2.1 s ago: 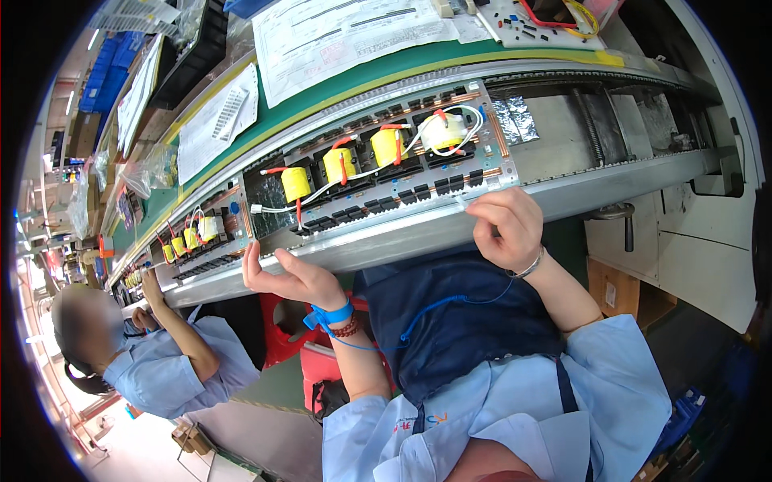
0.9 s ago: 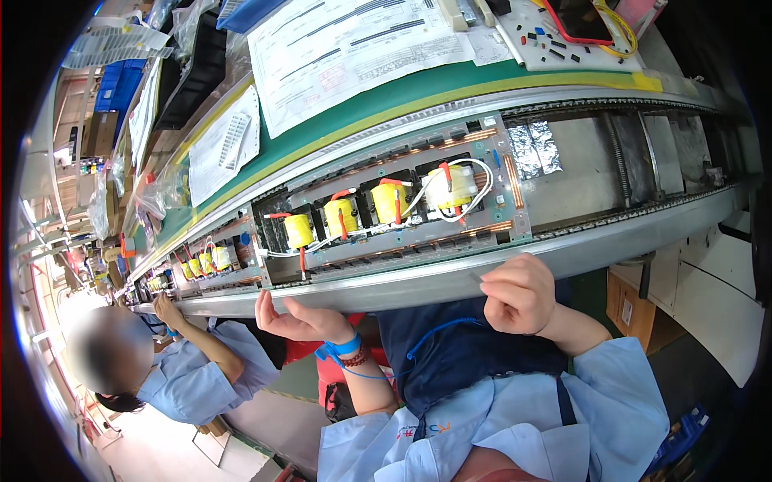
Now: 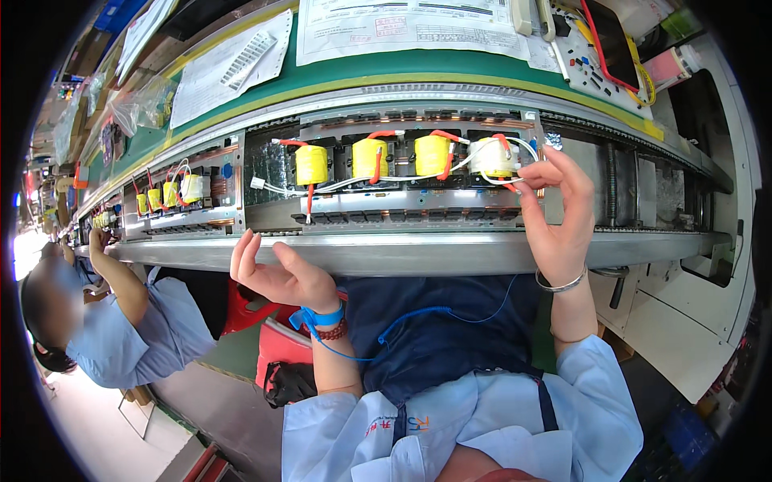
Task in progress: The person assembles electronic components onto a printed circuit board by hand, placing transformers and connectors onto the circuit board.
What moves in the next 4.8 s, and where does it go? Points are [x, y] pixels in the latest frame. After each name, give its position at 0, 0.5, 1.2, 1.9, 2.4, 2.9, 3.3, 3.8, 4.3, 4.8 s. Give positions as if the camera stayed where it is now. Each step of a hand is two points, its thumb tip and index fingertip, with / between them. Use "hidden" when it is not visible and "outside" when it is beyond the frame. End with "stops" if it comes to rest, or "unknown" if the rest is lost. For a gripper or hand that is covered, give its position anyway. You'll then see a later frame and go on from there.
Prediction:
left hand: [276, 242]/[255, 238] [280, 243]/[256, 236] [479, 344]/[499, 327] [502, 350]/[502, 342] [520, 345]/[521, 335] [544, 363]/[543, 356] [576, 341]/[576, 357] [573, 336]/[581, 355] [572, 338]/[582, 353] [553, 338]/[572, 340]
right hand: [521, 188]/[543, 147] [547, 192]/[565, 156] [563, 122]/[562, 99] [557, 136]/[550, 113] [572, 137]/[569, 110] [579, 149]/[577, 120] [581, 146]/[577, 117] [582, 145]/[579, 116] [580, 145]/[578, 113] [571, 149]/[574, 116]

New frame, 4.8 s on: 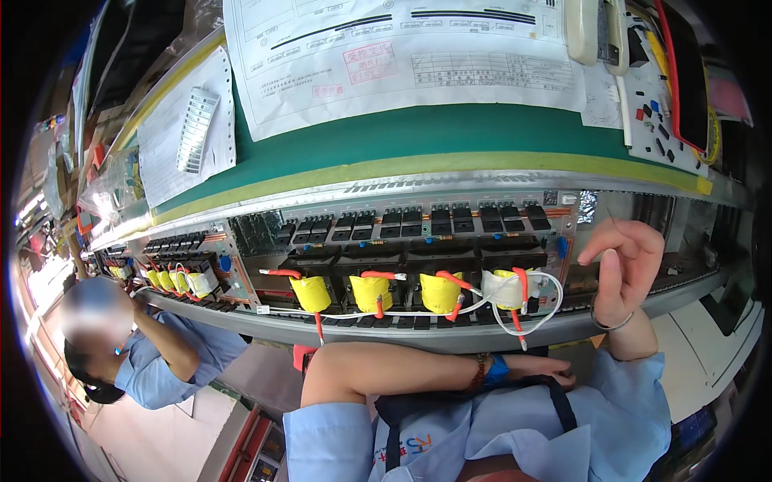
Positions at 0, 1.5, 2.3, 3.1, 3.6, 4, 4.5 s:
left hand: [554, 360]/[570, 367] [543, 369]/[546, 366] [476, 359]/[485, 372] [403, 337]/[406, 348] [454, 353]/[453, 366] [502, 357]/[500, 361] [453, 355]/[453, 360]
right hand: [602, 258]/[619, 219] [613, 224]/[629, 188] [595, 311]/[612, 292] [573, 307]/[578, 311] [574, 322]/[577, 312] [530, 365]/[521, 359] [680, 123]/[699, 107]

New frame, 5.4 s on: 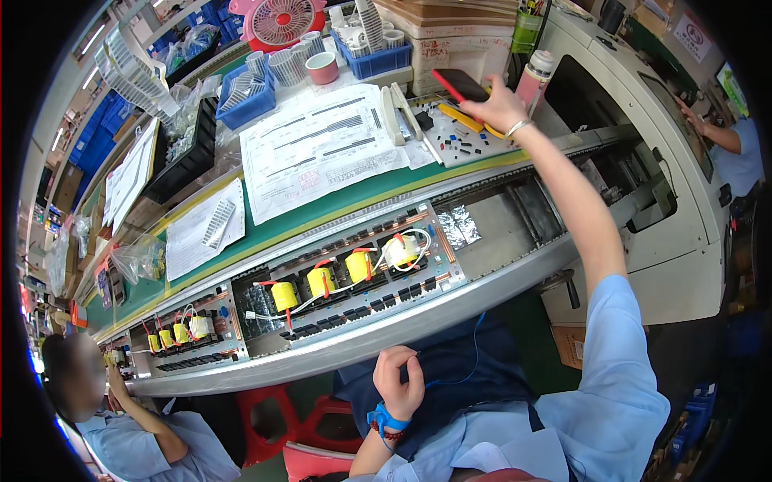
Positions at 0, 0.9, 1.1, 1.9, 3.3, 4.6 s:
smartphone in red case: [461, 86] [455, 118] stops
yellow loop of tape: [497, 130] hidden hidden [518, 126] hidden hidden
left hand: [414, 354]/[412, 355] [419, 356]/[417, 357] [424, 358]/[423, 357] [430, 356]/[429, 357] [462, 346]/[462, 341] [427, 345]/[432, 335]
right hand: [464, 104]/[490, 78] [474, 113]/[474, 113] [480, 115]/[479, 113] [510, 120]/[520, 113] [621, 100]/[606, 84] [468, 272]/[464, 259]

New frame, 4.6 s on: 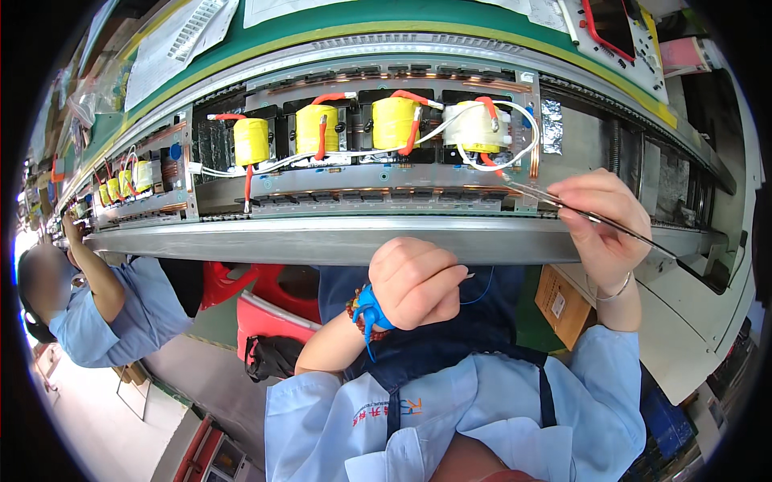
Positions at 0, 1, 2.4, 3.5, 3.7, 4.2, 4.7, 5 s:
metal tweezers: [591, 216] [547, 209] [535, 202] [558, 238] [562, 253] [559, 249] [556, 245] [555, 238]
small blue component: hidden hidden [447, 168] [451, 247] [451, 261] [447, 265] [448, 261] [451, 259]
left hand: [443, 274]/[458, 269] [450, 275]/[468, 270] [464, 281]/[472, 273] [444, 247]/[413, 228] [442, 255]/[413, 230] [444, 260]/[414, 234] [448, 257]/[416, 232] [450, 257]/[422, 234]
right hand: [555, 215]/[565, 198] [516, 208]/[520, 190] [509, 198]/[517, 182] [556, 236]/[562, 223] [554, 256]/[566, 237] [553, 251]/[559, 234] [551, 247]/[556, 228] [550, 239]/[556, 223]

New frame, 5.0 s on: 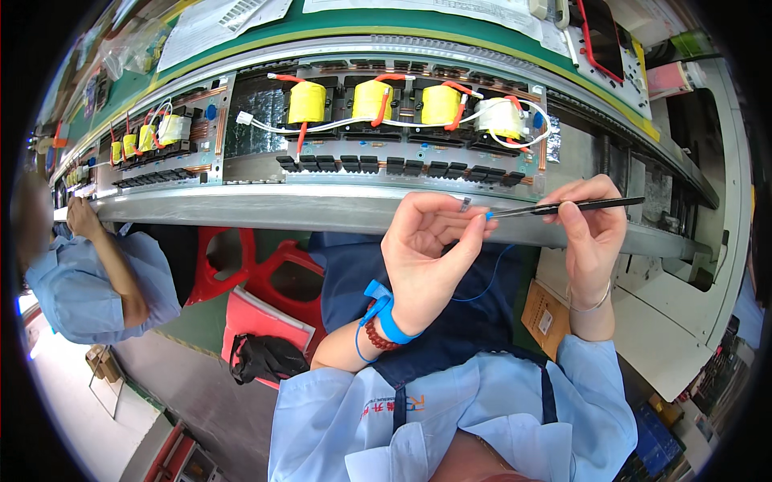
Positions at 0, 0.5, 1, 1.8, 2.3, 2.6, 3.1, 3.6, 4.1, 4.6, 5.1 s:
metal tweezers: [567, 207] [585, 177] [563, 173] [558, 172] [557, 169] [556, 165] [555, 169] [558, 174] [662, 87] [627, 72] [627, 72]
small blue component: [489, 216] [501, 156] [491, 148] [482, 152] [480, 152] [481, 152] [481, 154] [480, 149] hidden hidden hidden
left hand: [479, 225]/[456, 203] [461, 215]/[445, 193] [455, 217]/[446, 198] stops
right hand: [564, 207]/[566, 196] [566, 178]/[572, 174] [537, 175]/[536, 170] [537, 174]/[538, 169] [538, 171]/[540, 166] [537, 167]/[541, 162] [539, 171]/[540, 166] [541, 176]/[543, 166] [660, 84]/[659, 67] [698, 121]/[716, 127] [644, 221]/[647, 211]

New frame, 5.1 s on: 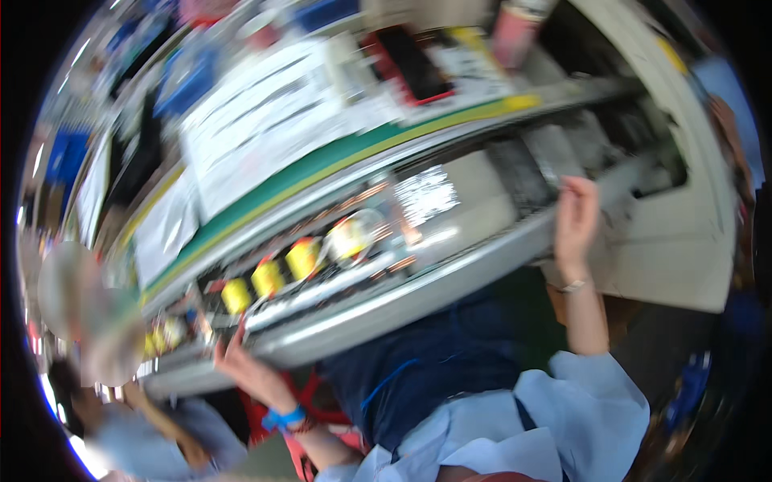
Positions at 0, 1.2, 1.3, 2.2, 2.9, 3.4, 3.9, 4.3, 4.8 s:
circuit board with yellow transformers in carrier: [302, 265] [466, 194] [494, 179] [551, 157] [554, 154] [566, 149] [586, 138] [606, 131] [633, 118]
left hand: [234, 348]/[230, 335] [413, 292]/[382, 264] [451, 280]/[423, 252] [435, 282]/[418, 253] [384, 291]/[367, 273] [378, 292]/[363, 273] [376, 292]/[363, 271] unknown
right hand: [567, 192]/[565, 180] [571, 198]/[575, 189] [573, 198]/[579, 188] [518, 246]/[512, 237] [475, 217]/[488, 193] [493, 202]/[504, 183] [527, 180]/[535, 164] [560, 158]/[564, 150] [598, 131]/[600, 132]

